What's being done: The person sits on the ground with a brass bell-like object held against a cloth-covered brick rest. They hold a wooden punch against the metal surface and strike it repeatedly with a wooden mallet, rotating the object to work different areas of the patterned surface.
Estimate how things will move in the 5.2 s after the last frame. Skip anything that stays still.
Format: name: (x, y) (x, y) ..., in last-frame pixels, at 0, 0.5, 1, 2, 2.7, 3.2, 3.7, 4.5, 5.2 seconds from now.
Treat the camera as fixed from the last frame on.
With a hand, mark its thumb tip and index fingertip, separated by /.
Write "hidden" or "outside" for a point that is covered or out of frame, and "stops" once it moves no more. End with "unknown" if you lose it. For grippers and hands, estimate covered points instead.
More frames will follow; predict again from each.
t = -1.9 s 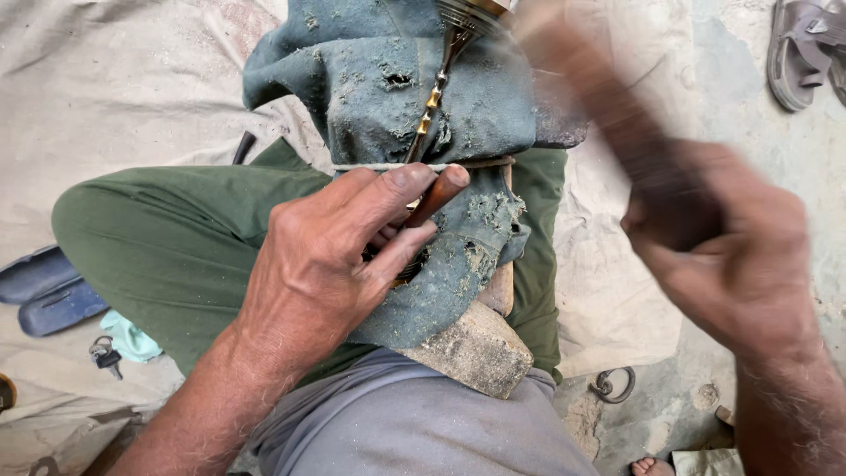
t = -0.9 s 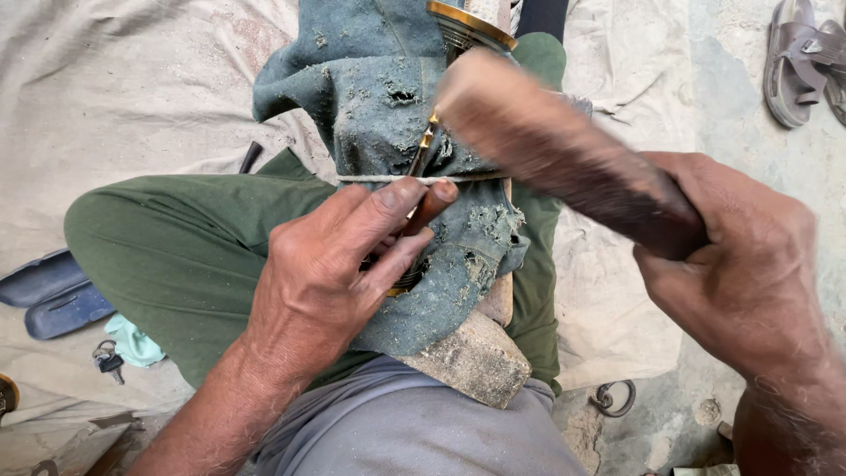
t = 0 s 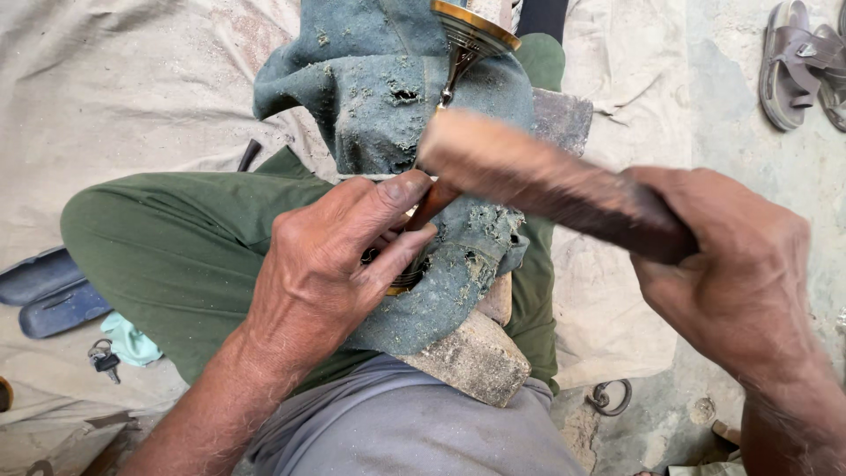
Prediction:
wooden mallet: (562, 185) (664, 126) (751, 109) (608, 143) (670, 112) (538, 166) (647, 128) (619, 133) (713, 117)
reddish-brown wooden punch: (430, 205) (437, 200) (436, 197) (439, 197) (449, 194) (444, 201) (449, 190) (440, 189) (442, 189)
left hand: (427, 234)/(422, 173) (432, 235)/(443, 180) (429, 234)/(427, 170) (432, 230)/(433, 169) (436, 235)/(443, 171) (437, 235)/(440, 171) (436, 235)/(440, 168) stops
right hand: (647, 228)/(641, 185) (636, 213)/(645, 174) (649, 209)/(667, 163) (633, 227)/(642, 188) (619, 215)/(621, 178) (609, 212)/(607, 175) (605, 211)/(610, 180) (636, 210)/(640, 181) (639, 214)/(644, 186)

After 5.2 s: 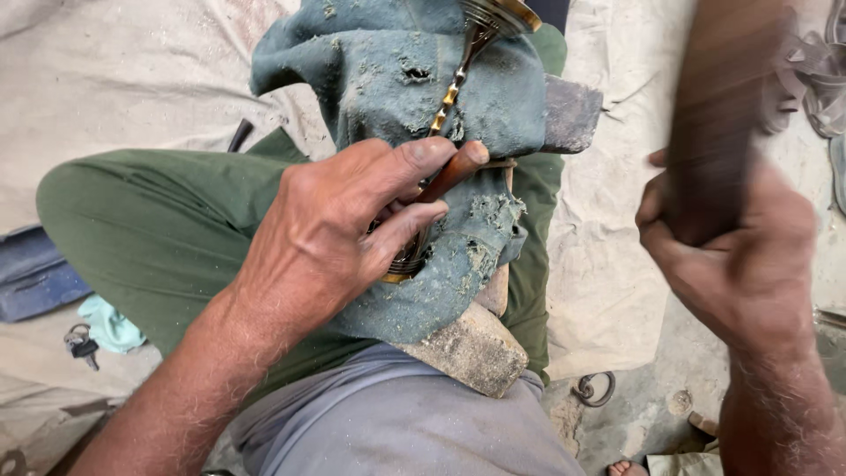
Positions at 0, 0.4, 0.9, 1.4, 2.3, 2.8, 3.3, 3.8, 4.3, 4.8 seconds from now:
wooden mallet: (720, 112) (718, 105) (679, 125) (759, 102) (675, 143) (787, 95) (806, 96) (664, 185) (626, 295) (698, 180)
reddish-brown wooden punch: (449, 175) (450, 174) (454, 174) (457, 173) (456, 180) (432, 148) (425, 159) (290, 160) (370, 187) (418, 180)
left hand: (437, 218)/(445, 148) (435, 216)/(439, 146) (439, 218)/(445, 147) (439, 220)/(450, 147) (447, 211)/(467, 144) (427, 202)/(425, 123) (422, 209)/(420, 136) (330, 198)/(296, 144) (390, 226)/(375, 156) (424, 222)/(418, 150)
right hand: (641, 208)/(648, 180) (644, 209)/(664, 166) (656, 211)/(667, 183) (657, 207)/(677, 169) (664, 219)/(684, 190) (657, 194)/(689, 166) (664, 146)/(714, 72) (559, 253)/(576, 237) (530, 299)/(550, 288) (594, 258)/(624, 226)

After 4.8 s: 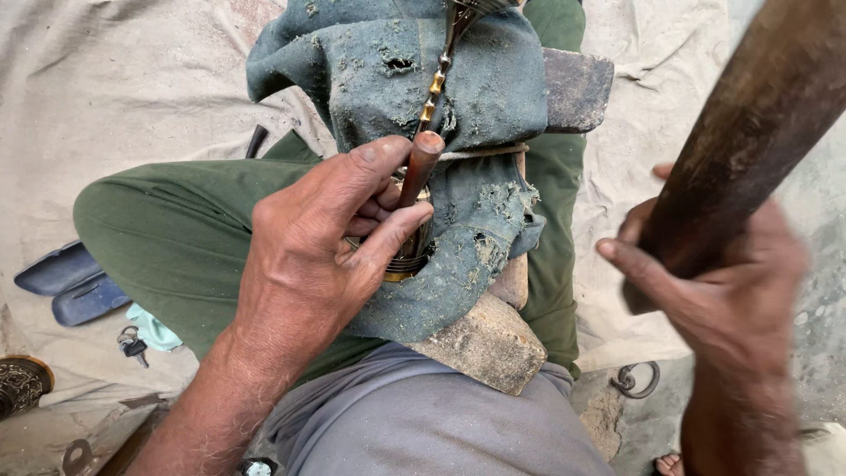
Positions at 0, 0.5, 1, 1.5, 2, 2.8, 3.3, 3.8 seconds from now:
wooden mallet: (740, 145) (799, 187) (802, 178) (813, 158) (602, 184) (559, 225) (566, 217) (540, 197)
reddish-brown wooden punch: (416, 172) (438, 180) (424, 173) (432, 182) (439, 192) (343, 229) (325, 217) (317, 199)
left hand: (428, 215)/(413, 140) (432, 216)/(424, 145) (430, 214)/(413, 146) (431, 221)/(422, 151) (429, 229)/(430, 173) (367, 256)/(331, 203) (355, 243)/(319, 191) (329, 223)/(319, 176)
right hand: (620, 242)/(654, 204) (700, 209)/(738, 133) (679, 209)/(702, 181) (686, 206)/(758, 123) (652, 228)/(655, 189) (536, 233)/(539, 217) (559, 210)/(547, 209) (548, 254)/(561, 222)

